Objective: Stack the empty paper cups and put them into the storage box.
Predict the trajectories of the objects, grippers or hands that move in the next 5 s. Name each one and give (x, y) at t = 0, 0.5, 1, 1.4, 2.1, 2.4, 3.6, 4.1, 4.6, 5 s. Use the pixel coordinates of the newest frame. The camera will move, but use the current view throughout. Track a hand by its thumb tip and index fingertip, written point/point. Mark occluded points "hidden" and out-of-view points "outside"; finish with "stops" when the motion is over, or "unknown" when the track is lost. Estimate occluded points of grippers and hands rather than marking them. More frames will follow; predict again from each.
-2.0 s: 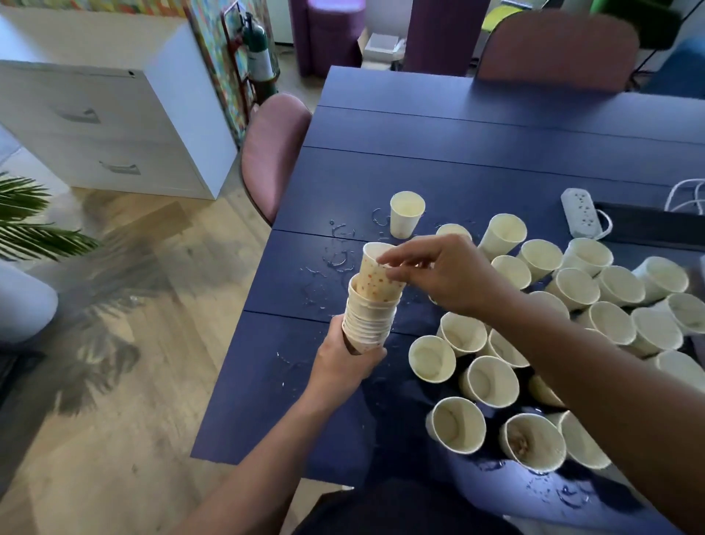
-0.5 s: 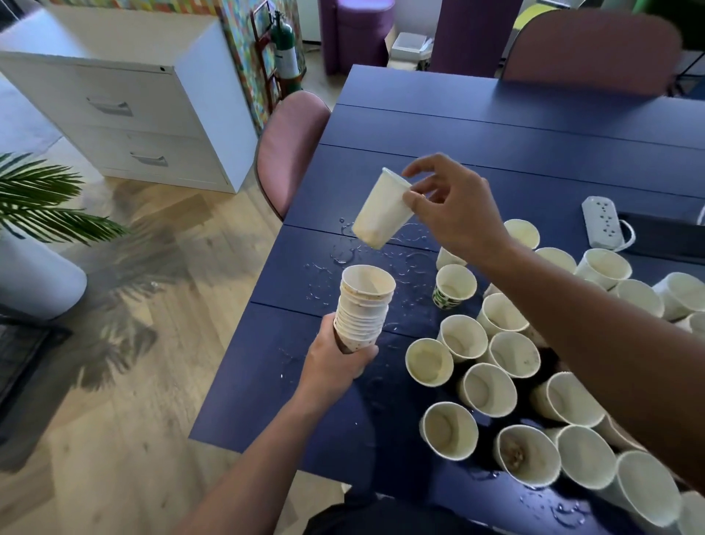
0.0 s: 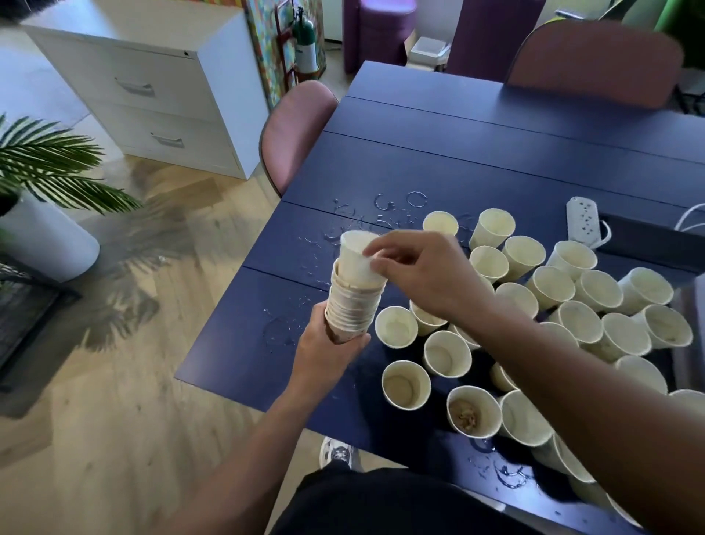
stack of paper cups: (352, 302) (339, 329) (339, 340) (346, 335) (344, 337) (345, 336) (427, 502) outside outside outside
white paper cup: (360, 260) (342, 298) (341, 309) (347, 304) hidden hidden hidden hidden hidden hidden
green-patterned paper cup: (395, 328) (395, 328) (385, 321) (370, 271) (348, 304) (348, 303) hidden hidden hidden hidden
white paper cup: (405, 385) (405, 385) (405, 385) (405, 385) (398, 386) (392, 380) (433, 455) outside outside outside
left hand: (367, 337)/(344, 312) (355, 370)/(328, 343) (354, 379)/(328, 352) (359, 375)/(334, 348) (358, 379)/(331, 352) (358, 379)/(331, 350) (394, 527)/(389, 470) outside/(467, 518) outside/(464, 507) (464, 532)/(468, 504)
right hand: (375, 261)/(364, 254) (384, 318)/(386, 317) (389, 321)/(395, 325) (382, 277)/(378, 270) (395, 408)/(404, 382) (398, 384)/(409, 388) (438, 525)/(438, 510) outside outside outside/(499, 527)

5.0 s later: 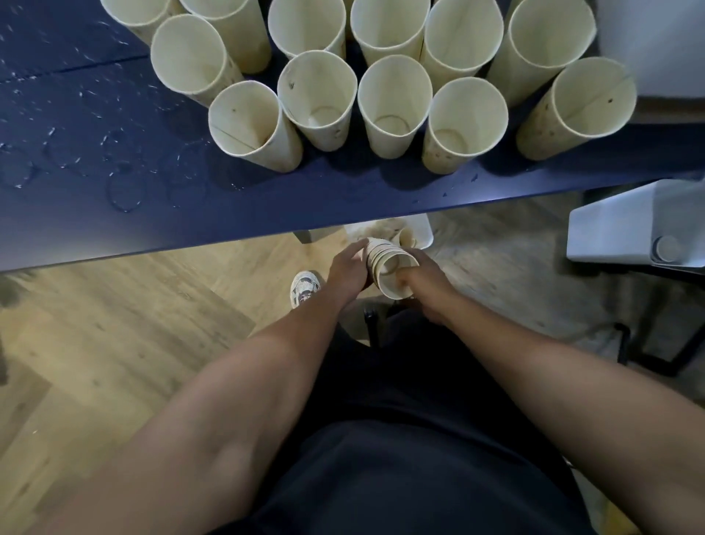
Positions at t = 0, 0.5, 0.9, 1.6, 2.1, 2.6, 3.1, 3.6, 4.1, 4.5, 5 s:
stack of paper cups: (389, 268) (380, 231) (380, 231) hidden hidden hidden hidden hidden hidden hidden hidden
paper cup with brown residue: (253, 126) (253, 126) (253, 126) (253, 126) (247, 125) (263, 138) (145, 122) (145, 127) (149, 91) (138, 87) (127, 119)
white paper cup: (194, 60) (194, 60) (194, 60) (194, 60) (194, 60) (194, 60) (192, 63) (150, 29) outside (98, 24) (102, 73)
left hand: (364, 270)/(369, 248) (362, 253)/(359, 234) (364, 263)/(363, 248) (294, 239)/(296, 222) (273, 176)/(233, 124) (283, 155)/(243, 116) (182, 143)/(99, 91) (171, 147)/(105, 102) (174, 94)/(123, 49) (175, 98)/(96, 44) (143, 118)/(69, 79)
right hand: (393, 280)/(393, 251) (394, 252)/(414, 230) (398, 255)/(410, 235) (347, 246)/(339, 245) (194, 57)/(182, 57) (190, 20)/(172, 15) (214, 76)/(190, 74) (124, 40)/(158, 56) outside (91, 37)/(46, 30) (122, 12)/outside

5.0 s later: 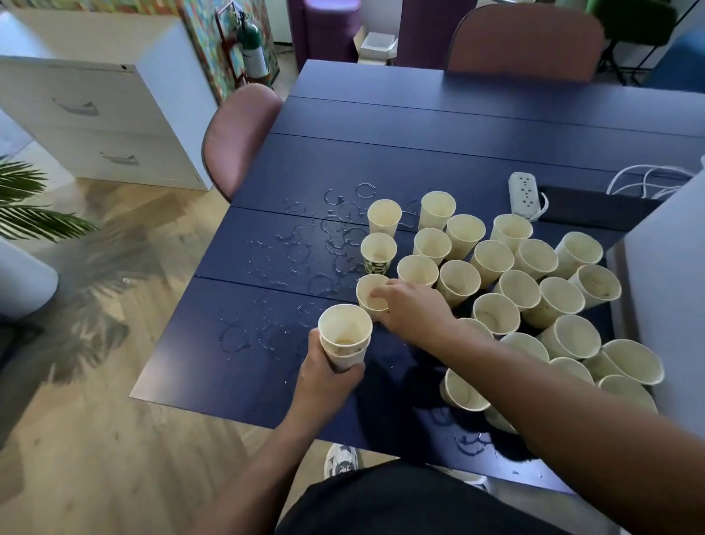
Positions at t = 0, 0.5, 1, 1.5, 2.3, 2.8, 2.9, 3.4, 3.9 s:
paper cup with brown residue: (345, 355) (350, 356) (364, 329) (356, 330) (338, 342) (351, 330) (355, 324) stops
orange-spotted paper cup: (372, 295) (372, 275) (376, 283) (357, 300) (339, 312) (354, 299) (357, 292) hidden hidden
green-patterned paper cup: (378, 253) (378, 253) (378, 253) (378, 253) (378, 252) (356, 215) (355, 237) (362, 283) (358, 286)
left hand: (361, 363)/(334, 334) (364, 367)/(341, 338) (385, 342)/(360, 316) (375, 336)/(348, 308) (352, 351)/(327, 325) (366, 341)/(343, 310) (370, 335)/(348, 305) (378, 326)/(354, 301) (369, 328)/(345, 302)
right hand: (376, 311)/(370, 299) (377, 285)/(377, 284) (394, 296)/(384, 295) (389, 263)/(386, 269) (390, 274)/(383, 269) (375, 221)/(368, 207) (374, 236)/(367, 229) (363, 289)/(362, 286) (395, 234)/(385, 216)

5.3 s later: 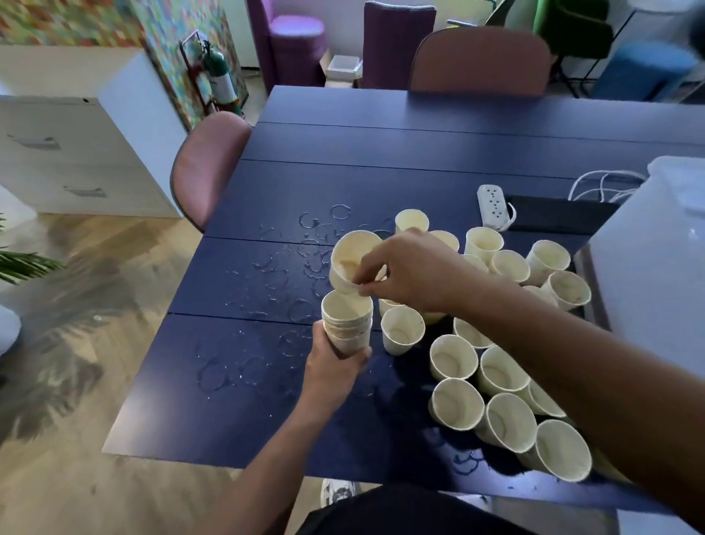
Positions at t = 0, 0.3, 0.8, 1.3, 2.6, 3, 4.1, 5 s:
paper cup with brown residue: (348, 342) (354, 344) (343, 355) (345, 360) (346, 364) (341, 369) (348, 364) (358, 370)
white paper cup: (356, 261) (354, 296) (340, 313) (343, 316) hidden hidden hidden hidden
white paper cup: (402, 330) (402, 330) (402, 330) (388, 337) (346, 315) (340, 319) hidden hidden
white paper cup: (386, 295) (386, 295) (386, 295) (386, 295) (385, 300) (377, 279) (350, 310) (365, 316)
left hand: (368, 351)/(343, 330) (374, 354)/(347, 331) (359, 364)/(334, 342) (361, 369)/(336, 345) (362, 372)/(338, 347) (357, 378)/(333, 352) (363, 373)/(340, 348) (373, 380)/(351, 352)
right hand: (357, 285)/(352, 285) (352, 297)/(351, 302) (381, 309)/(385, 309) (396, 334)/(388, 332) (396, 309)/(390, 299) (388, 278)/(379, 274) (397, 272)/(392, 270) (417, 257)/(413, 249)

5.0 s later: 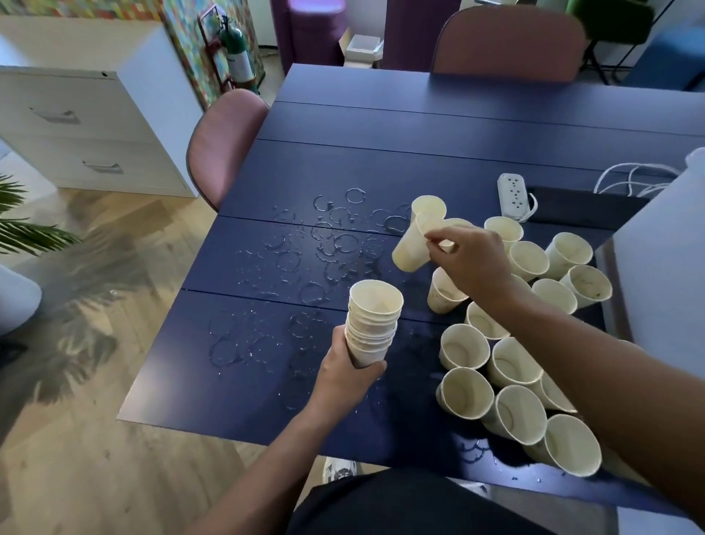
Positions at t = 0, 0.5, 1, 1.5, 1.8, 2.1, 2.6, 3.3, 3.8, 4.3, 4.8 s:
paper cup with brown residue: (367, 354) (370, 341) (363, 342) (366, 350) (359, 350) (355, 348) (348, 333) (358, 372) outside outside hidden
white paper cup: (415, 244) (395, 268) (370, 288) (375, 298) (367, 297) (362, 294) (349, 275) hidden hidden hidden hidden
white paper cup: (427, 208) (427, 208) (427, 208) (418, 216) (415, 217) (410, 211) (346, 224) (376, 312) (495, 528) outside (484, 502)
left hand: (381, 365)/(360, 336) (385, 350)/(365, 328) (378, 353)/(357, 325) (381, 361)/(359, 333) (375, 360)/(353, 333) (373, 357)/(349, 328) (365, 342)/(344, 318) (379, 381)/(352, 345) outside/(419, 495) outside/(454, 509) outside/(473, 509)
right hand: (432, 243)/(428, 235) (409, 266)/(404, 260) (412, 214)/(408, 218) (427, 221)/(428, 213) (434, 227)/(431, 226) (425, 210)/(419, 213) (371, 216)/(369, 212) (400, 310)/(395, 280) outside/(467, 524) outside (488, 522)/(481, 507)

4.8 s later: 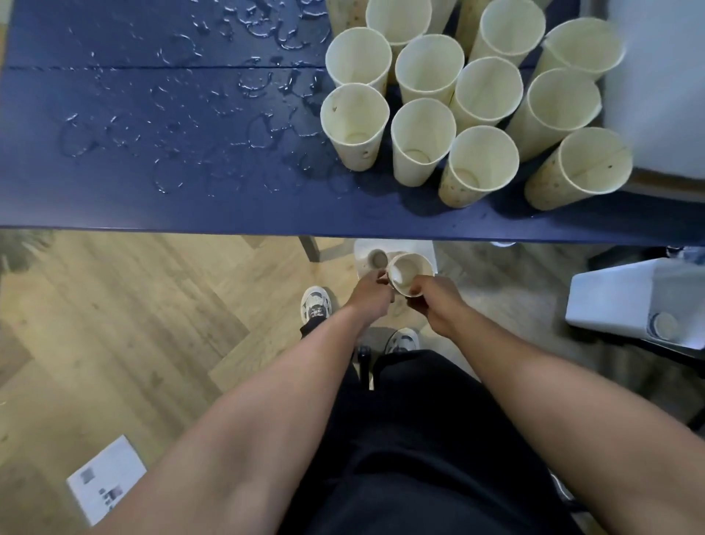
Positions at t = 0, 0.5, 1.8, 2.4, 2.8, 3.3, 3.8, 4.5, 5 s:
white paper cup: (410, 274) (406, 255) hidden hidden hidden hidden hidden hidden hidden
white paper cup: (355, 124) (355, 124) (355, 124) (355, 124) (356, 117) (311, 79) (298, 66) (302, 51) (288, 73)
orange-spotted paper cup: (358, 60) (358, 60) (358, 60) (358, 60) (359, 56) (357, 69) outside (299, 9) (295, 49)
orange-spotted paper cup: (345, 13) (345, 13) (345, 13) (345, 13) (345, 13) (345, 13) (345, 13) (345, 13) outside
left hand: (387, 301)/(397, 279) (372, 292)/(370, 272) (320, 197)/(314, 162) (369, 168)/(334, 106) (376, 143)/(351, 99) (339, 109)/(301, 57) (323, 102)/(280, 48) (331, 73)/(282, 11) (318, 90)/(265, 30)
right hand: (413, 290)/(410, 280) (401, 270)/(419, 268) (356, 89)/(355, 94) (400, 54)/(368, 59) (403, 48)/(364, 55) (387, 72)/(363, 78) outside outside outside

